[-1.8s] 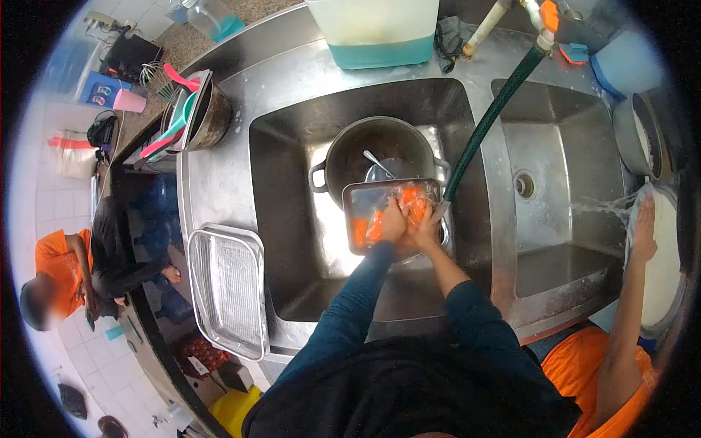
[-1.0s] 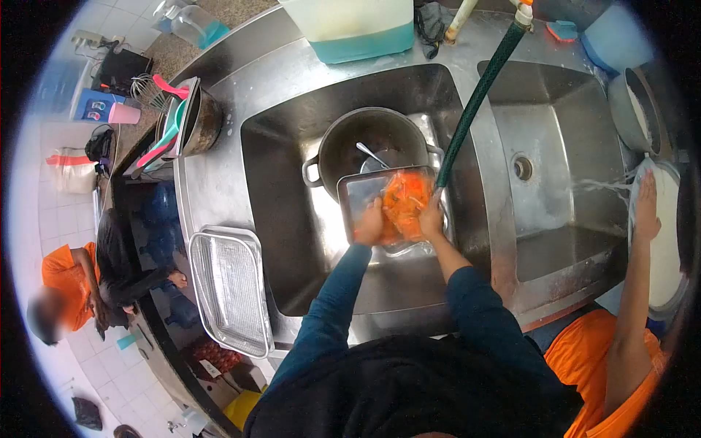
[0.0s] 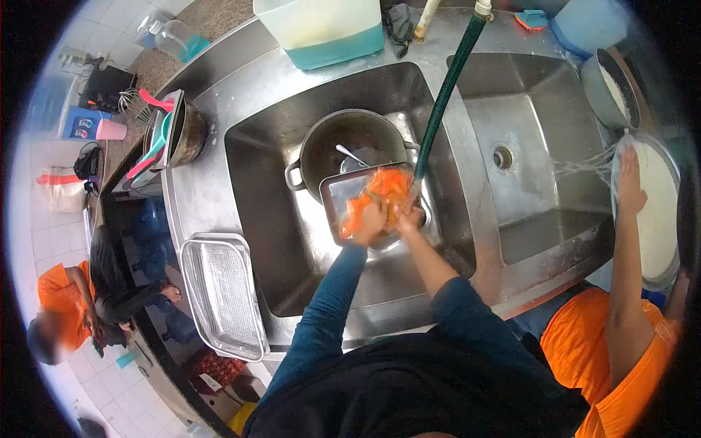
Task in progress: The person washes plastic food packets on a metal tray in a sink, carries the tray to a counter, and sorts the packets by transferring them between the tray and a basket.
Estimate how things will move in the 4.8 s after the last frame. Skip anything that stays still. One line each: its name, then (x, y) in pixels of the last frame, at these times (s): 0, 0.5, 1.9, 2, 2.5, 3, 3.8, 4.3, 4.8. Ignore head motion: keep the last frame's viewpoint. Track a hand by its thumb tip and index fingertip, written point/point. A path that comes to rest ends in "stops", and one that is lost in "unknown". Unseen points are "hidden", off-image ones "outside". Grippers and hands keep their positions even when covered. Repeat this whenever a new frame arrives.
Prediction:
rectangular metal tray: (370, 204) (370, 204) (372, 242) (370, 248) (383, 262) (387, 277) (393, 277) (387, 275) (386, 274)
pile of orange food packets: (379, 200) (376, 203) (382, 246) (381, 251) (386, 272) (391, 287) stops
left hand: (388, 204)/(382, 208) (393, 193)/(395, 197) (328, 247)/(325, 257) (327, 259)/(327, 262) (327, 283)/(336, 272) (327, 300)/(336, 283) (329, 301)/(333, 276) (334, 300)/(336, 274) (335, 299)/(337, 273)
right hand: (394, 206)/(400, 200) (405, 200)/(406, 197) (424, 235)/(426, 234) (425, 236)/(428, 234) (439, 254)/(442, 247) (448, 274)/(455, 264) (507, 138)/(492, 120) outside outside

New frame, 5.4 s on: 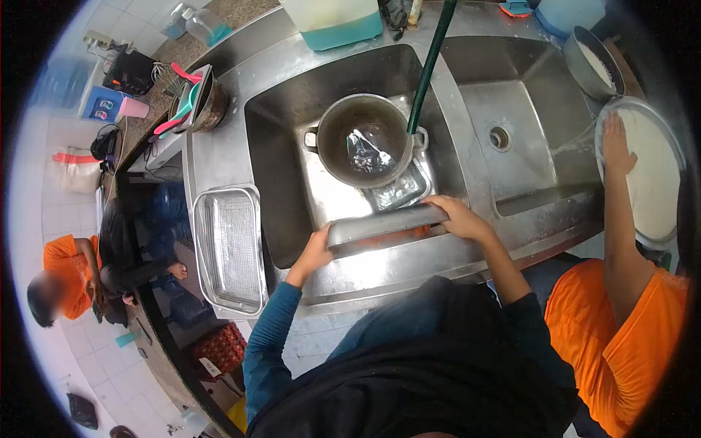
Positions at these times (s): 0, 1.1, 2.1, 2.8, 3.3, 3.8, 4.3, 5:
rectangular metal tray: (387, 227) (368, 196) (370, 186) (365, 214) (457, 383) outside outside outside
pile of orange food packets: (392, 235) (382, 205) (385, 194) (397, 224) (475, 409) outside outside outside
left hand: (340, 248)/(344, 223) (321, 211)/(329, 213) (350, 210)/(323, 186) (325, 270)/(326, 265) (402, 410)/(409, 400) outside outside outside
right hand: (439, 224)/(426, 201) (411, 149)/(400, 160) (399, 186)/(420, 158) (413, 237)/(443, 195) (477, 437)/(501, 428) outside outside outside

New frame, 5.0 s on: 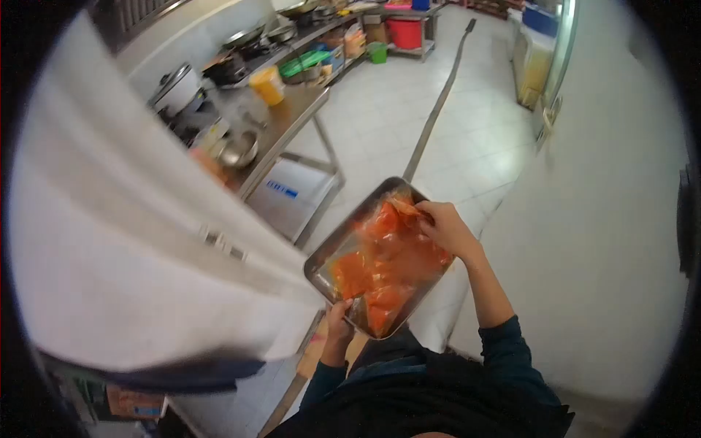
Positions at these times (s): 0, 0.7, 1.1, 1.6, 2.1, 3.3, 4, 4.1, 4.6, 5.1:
rectangular metal tray: (380, 257) (423, 66) (435, 37) (450, 14) (455, 8) (464, 2) outside outside outside outside
pile of orange food packets: (387, 261) (425, 67) (436, 38) (452, 14) (456, 8) (465, 2) outside outside stops
left hand: (344, 301)/(346, 283) (407, 72)/(408, 73) (424, 40)/(424, 42) (441, 15)/(442, 16) (448, 8)/(448, 9) (459, 1)/(459, 2) outside outside stops
right hand: (421, 223)/(417, 213) (439, 45)/(440, 44) (450, 25)/(451, 24) (464, 8)/(465, 6) (469, 6)/(472, 5) outside outside stops

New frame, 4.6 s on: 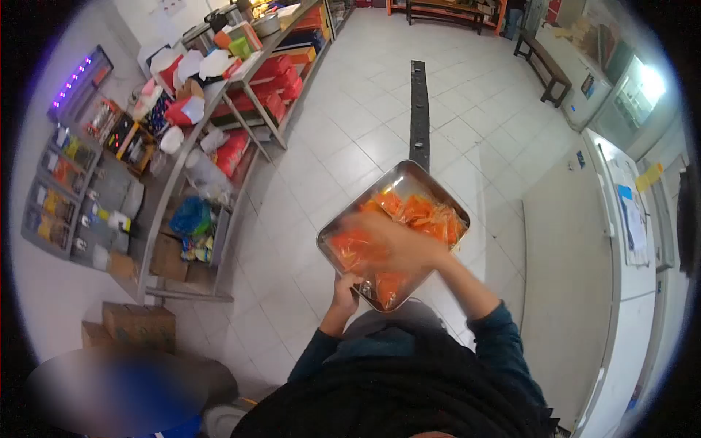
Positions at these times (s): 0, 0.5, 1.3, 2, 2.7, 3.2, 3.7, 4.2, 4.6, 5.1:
rectangular metal tray: (393, 235) (355, 87) (340, 15) outside outside outside outside outside outside outside
pile of orange food packets: (396, 239) (356, 88) (343, 14) outside outside outside outside outside stops
left hand: (358, 276)/(361, 255) (334, 105)/(338, 100) (330, 20)/(329, 21) outside outside outside outside outside outside outside
right hand: (368, 255)/(352, 219) (374, 62)/(370, 49) (330, 12)/(331, 12) outside outside outside outside outside stops

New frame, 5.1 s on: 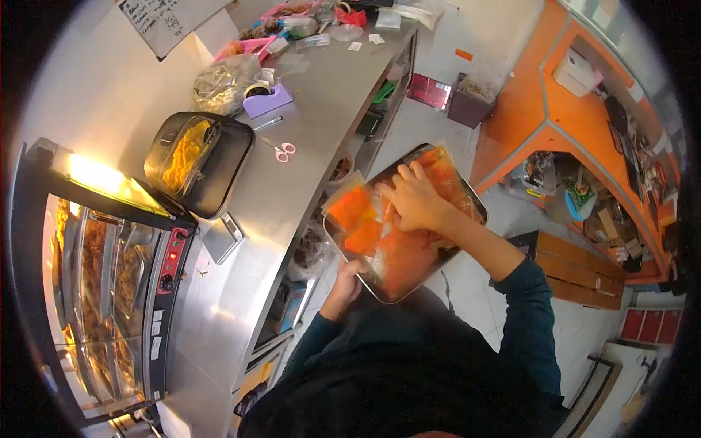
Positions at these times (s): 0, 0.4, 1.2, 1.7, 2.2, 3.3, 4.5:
rectangular metal tray: (404, 223) (391, 188) (364, 158) (364, 160) (366, 158) (361, 153) (367, 128)
pile of orange food packets: (401, 224) (387, 190) (362, 159) (360, 161) (365, 159) (356, 156) (361, 118)
left hand: (365, 264)/(367, 253) (355, 227)/(355, 204) (325, 199)/(332, 176) (329, 205)/(331, 184) (332, 201)/(334, 180) (328, 194)/(334, 174) (333, 163)/(336, 146)
right hand: (397, 214)/(386, 191) (370, 195)/(359, 180) (358, 198)/(351, 146) (411, 162)/(409, 142) (415, 108)/(416, 100) (404, 131)/(401, 118) (330, 148)/(345, 103)

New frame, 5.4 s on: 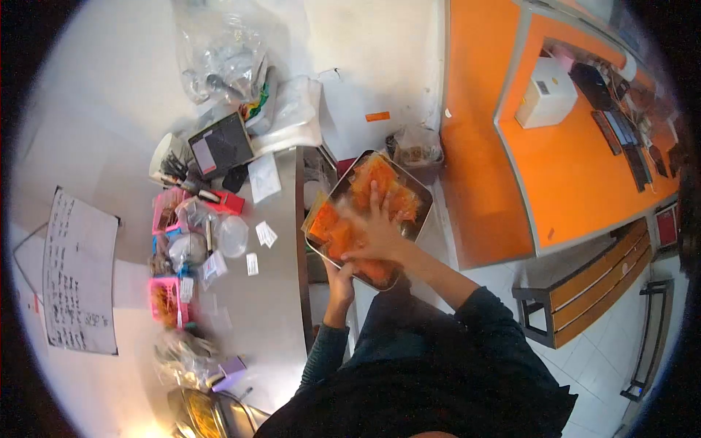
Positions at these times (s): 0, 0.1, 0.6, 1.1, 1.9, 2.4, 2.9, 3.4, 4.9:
rectangular metal tray: (369, 220) (364, 188) (375, 94) (379, 68) (387, 60) (392, 60) (394, 60) (381, 74) (348, 240)
pile of orange food packets: (365, 217) (361, 186) (372, 92) (379, 70) (387, 63) (393, 63) (396, 62) (379, 69) (348, 250)
left hand: (353, 264)/(334, 238) (348, 231)/(330, 209) (363, 111)/(345, 105) (376, 81)/(354, 74) (383, 74)/(365, 64) (388, 74)/(370, 63) (390, 75)/(371, 63) (369, 91)/(356, 87) (351, 292)/(340, 275)
right hand: (343, 259)/(343, 208) (339, 222)/(339, 174) (355, 111)/(355, 83) (364, 90)/(364, 60) (371, 81)/(374, 54) (376, 80)/(381, 52) (376, 77)/(385, 50) (366, 81)/(361, 58) (328, 250)/(314, 232)

